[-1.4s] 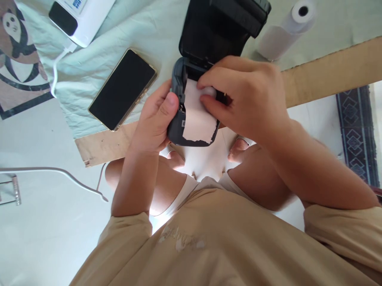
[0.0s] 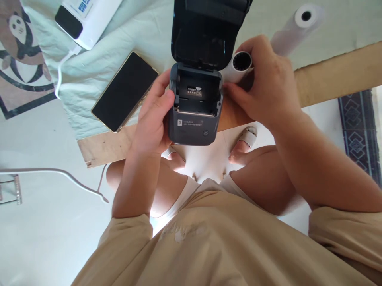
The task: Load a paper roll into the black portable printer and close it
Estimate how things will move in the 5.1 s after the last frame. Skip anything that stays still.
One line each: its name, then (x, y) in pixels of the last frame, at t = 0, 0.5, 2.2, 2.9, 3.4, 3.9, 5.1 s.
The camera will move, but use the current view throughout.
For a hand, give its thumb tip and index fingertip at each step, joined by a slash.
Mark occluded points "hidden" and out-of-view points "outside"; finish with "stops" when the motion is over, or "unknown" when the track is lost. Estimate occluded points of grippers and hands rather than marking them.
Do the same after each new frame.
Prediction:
black portable printer: (196, 91) (196, 92) (197, 93) (194, 91) (196, 91) (199, 90) (190, 102)
paper roll with narrow core: (296, 30) (296, 30) hidden (194, 97) (194, 106) (199, 109) hidden
left hand: (170, 85)/(182, 70) (170, 86)/(180, 72) (170, 84)/(182, 73) (177, 93)/(179, 73) (191, 109)/(182, 73) (193, 128)/(183, 69) (178, 106)/(183, 84)
right hand: (230, 89)/(231, 61) (323, 43)/outside unknown

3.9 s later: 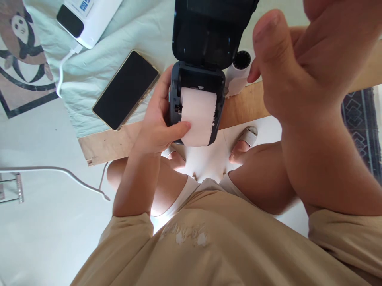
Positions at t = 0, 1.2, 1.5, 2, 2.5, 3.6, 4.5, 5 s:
black portable printer: (199, 87) (190, 100) (188, 101) (190, 104) (196, 100) (190, 95) (194, 89) (195, 86)
paper roll with narrow core: (199, 107) hidden hidden hidden hidden hidden (193, 105) (203, 99)
left hand: (193, 126)/(183, 67) (177, 103)/(183, 82) (178, 108)/(181, 82) (180, 111)/(179, 83) (161, 92)/(181, 70) (153, 73)/(180, 74) (172, 86)/(189, 74) (167, 88)/(185, 83)

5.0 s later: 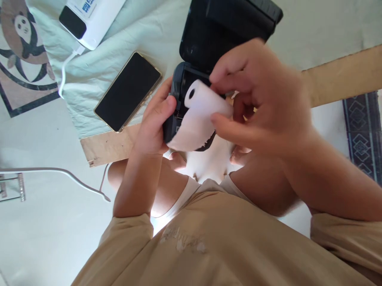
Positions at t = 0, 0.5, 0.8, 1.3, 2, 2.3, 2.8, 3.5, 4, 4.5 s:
paper roll with wide black core: (243, 71) (243, 71) (243, 71) (243, 71) (245, 68) (280, 47) (244, 69) (194, 100) (196, 107) (195, 119)
paper roll with narrow core: (207, 103) (270, 54) (303, 27) (295, 33) stops
left hand: (171, 91)/(188, 85) (160, 85)/(181, 80) (162, 86)/(181, 81) (165, 86)/(184, 81) (163, 86)/(184, 80) (165, 86)/(184, 78) (165, 84)/(185, 81) (166, 87)/(186, 88) (185, 116)/(183, 77) (189, 115)/(178, 69)

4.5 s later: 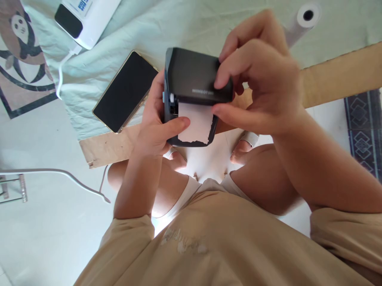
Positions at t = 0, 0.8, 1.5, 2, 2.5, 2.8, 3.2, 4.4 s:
black portable printer: (193, 94) (195, 102) (194, 103) (195, 104) (192, 101) (194, 101) (196, 90) (199, 87)
paper roll with wide black core: (195, 119) hidden hidden hidden hidden hidden (197, 111) (198, 108)
left hand: (188, 115)/(176, 68) (175, 112)/(178, 74) (175, 106)/(179, 74) (161, 90)/(179, 80) (165, 90)/(177, 69) (166, 88)/(178, 81) (168, 94)/(177, 70) (176, 96)/(187, 76)
right hand: (218, 113)/(211, 88) (201, 121)/(199, 73) (200, 122)/(198, 74) (202, 118)/(200, 68) (205, 107)/(196, 65) (202, 122)/(196, 66) (212, 95)/(221, 57) (208, 103)/(197, 87)

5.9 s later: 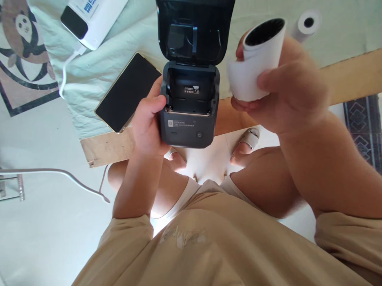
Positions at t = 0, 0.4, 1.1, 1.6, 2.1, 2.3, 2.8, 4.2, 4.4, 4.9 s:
paper roll with wide black core: (260, 60) (241, 68) (236, 72) stops
paper roll with narrow core: (306, 26) (306, 26) (306, 26) (284, 43) (284, 40) (285, 33) (302, 32) hidden hidden (297, 24)
left hand: (162, 91)/(178, 79) (164, 92)/(179, 75) (168, 94)/(180, 74) (167, 95)/(180, 74) (167, 96)/(180, 74) (168, 95)/(181, 74) (170, 96)/(181, 75) stops
right hand: (250, 82)/(238, 64) (229, 83)/(235, 73) (255, 88)/(244, 48) (271, 59)/(279, 19) (287, 50)/(280, 16) (284, 44)/outside (301, 29)/outside unknown

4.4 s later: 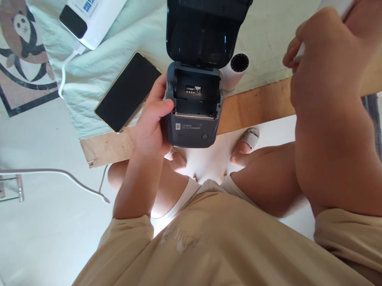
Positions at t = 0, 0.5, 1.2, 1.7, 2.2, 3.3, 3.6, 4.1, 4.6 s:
paper roll with narrow core: hidden (298, 22) (205, 89) (200, 90) (197, 97) (194, 104) (193, 104) (198, 108) hidden
left hand: (172, 95)/(181, 73) (171, 95)/(180, 73) (168, 94)/(181, 77) (168, 100)/(181, 77) (170, 99)/(180, 74) (190, 121)/(180, 68) (190, 119)/(179, 68) (188, 125)/(179, 67) (184, 132)/(182, 74)

